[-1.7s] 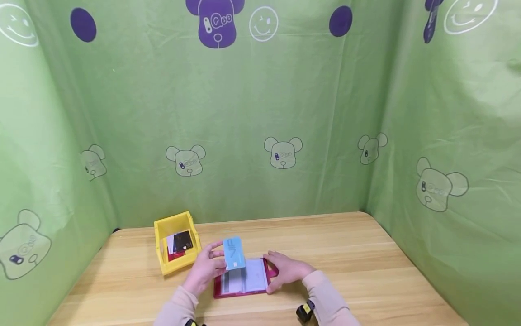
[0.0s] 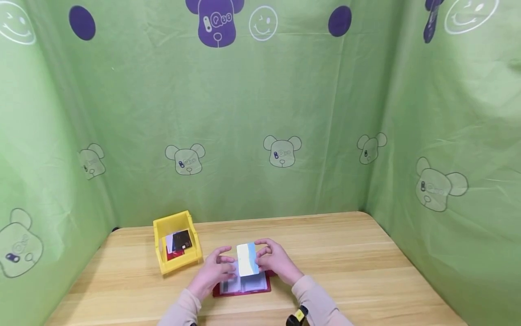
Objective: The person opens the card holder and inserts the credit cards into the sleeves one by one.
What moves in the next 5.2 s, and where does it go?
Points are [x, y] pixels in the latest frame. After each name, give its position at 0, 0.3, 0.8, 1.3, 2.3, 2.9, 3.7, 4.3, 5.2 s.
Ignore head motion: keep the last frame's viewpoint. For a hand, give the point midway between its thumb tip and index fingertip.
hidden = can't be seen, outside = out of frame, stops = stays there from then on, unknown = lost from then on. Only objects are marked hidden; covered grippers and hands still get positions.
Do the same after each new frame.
light blue credit card: [248, 259] [252, 257] [253, 265] [252, 269] [246, 269] [243, 272] [238, 274] [232, 277] [231, 276]
left hand: [246, 256] [238, 255] [235, 271] [237, 275] stops
right hand: [267, 251] [272, 249] [271, 255] [269, 260] [265, 260] [262, 262] [258, 263] [252, 265] [262, 261]

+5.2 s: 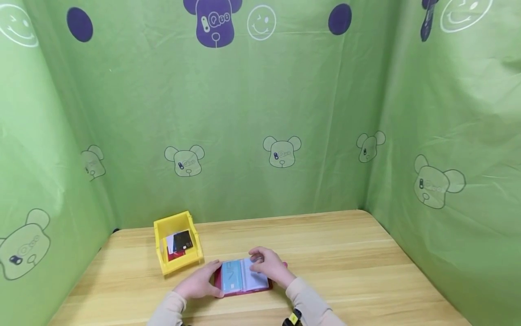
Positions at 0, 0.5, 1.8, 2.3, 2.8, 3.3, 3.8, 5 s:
right hand: [262, 260] [274, 263] unknown

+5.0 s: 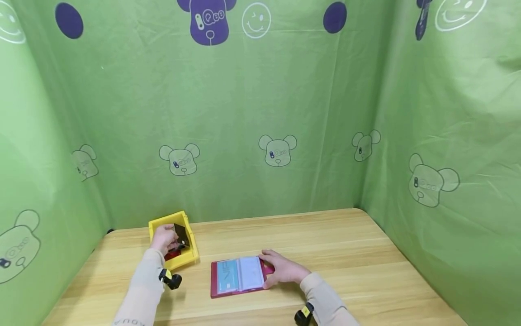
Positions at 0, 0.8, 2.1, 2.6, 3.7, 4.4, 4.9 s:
black credit card: [182, 235] [177, 226] [223, 262] [231, 271] [233, 273] [243, 272] [248, 271]
left hand: [189, 230] [182, 225] [227, 255] [236, 263] [238, 265] [248, 264] [252, 264]

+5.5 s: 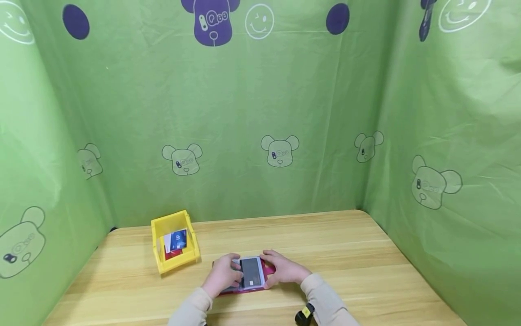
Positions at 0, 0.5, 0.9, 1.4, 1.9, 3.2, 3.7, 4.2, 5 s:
black credit card: [251, 272] [249, 271] [252, 269] [240, 270] [229, 273] stops
left hand: [254, 264] [261, 258] [266, 264] [254, 261] [236, 271] [211, 243] [196, 218] [189, 221] [187, 224]

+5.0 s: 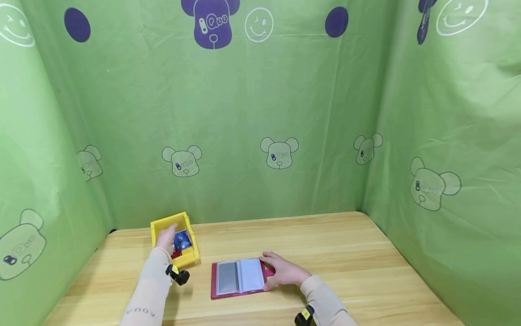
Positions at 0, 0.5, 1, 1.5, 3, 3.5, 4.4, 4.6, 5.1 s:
dark blue credit card: [182, 240] [184, 239] [184, 237] [183, 234] [199, 241] [221, 253] [243, 269] [244, 269] [248, 265]
left hand: [187, 226] [191, 227] [191, 231] [190, 231] [203, 240] [226, 250] [248, 263] [248, 263] [233, 257]

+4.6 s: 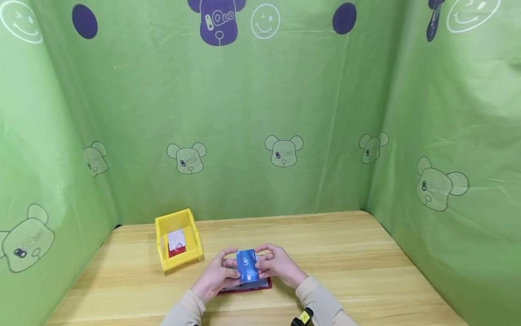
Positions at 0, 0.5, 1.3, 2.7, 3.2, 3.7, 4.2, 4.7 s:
dark blue credit card: [248, 266] [253, 263] [251, 267] [239, 269] [234, 271] stops
red card holder: [243, 285] [243, 285] [242, 275] stops
left hand: [251, 260] [237, 254] [236, 273] stops
right hand: [268, 257] [272, 255] [268, 257] [258, 259] [254, 262] [253, 261] [253, 261] [263, 257]

